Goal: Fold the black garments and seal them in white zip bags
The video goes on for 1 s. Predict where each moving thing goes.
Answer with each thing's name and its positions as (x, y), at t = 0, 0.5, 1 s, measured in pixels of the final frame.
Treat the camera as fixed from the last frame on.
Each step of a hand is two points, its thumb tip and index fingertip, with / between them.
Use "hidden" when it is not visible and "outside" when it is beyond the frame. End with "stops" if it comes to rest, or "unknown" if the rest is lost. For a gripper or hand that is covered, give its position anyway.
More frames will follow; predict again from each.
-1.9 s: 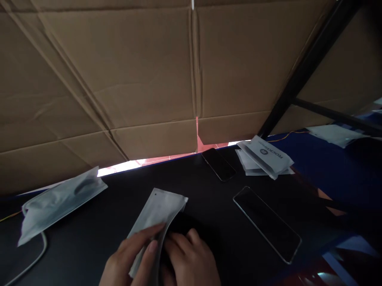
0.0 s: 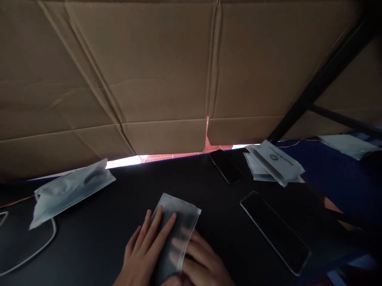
black garment: (178, 248) (182, 250) (185, 252)
white translucent zip bag: (170, 238) (180, 241) (178, 244)
left hand: (176, 277)/(173, 222) (181, 284)/(174, 225) (173, 257)/(172, 219)

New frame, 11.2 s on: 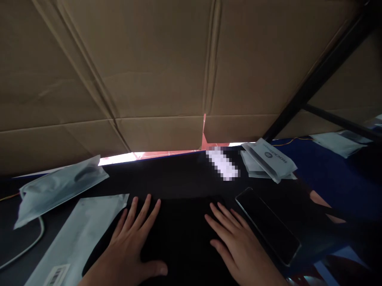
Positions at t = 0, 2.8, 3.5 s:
black garment: (176, 242) (190, 259) (189, 253)
left hand: (159, 262)/(158, 203) (192, 274)/(191, 267) (153, 262)/(149, 228)
right hand: (215, 237)/(202, 216) (218, 259)/(207, 235) (222, 264)/(219, 233)

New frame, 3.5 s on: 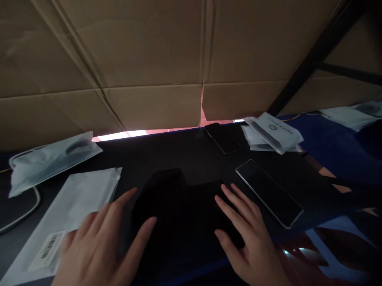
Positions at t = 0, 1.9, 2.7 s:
black garment: (185, 218) (191, 210) (189, 211)
right hand: (219, 227)/(216, 198) (173, 236)/(157, 226) (174, 253)/(162, 230)

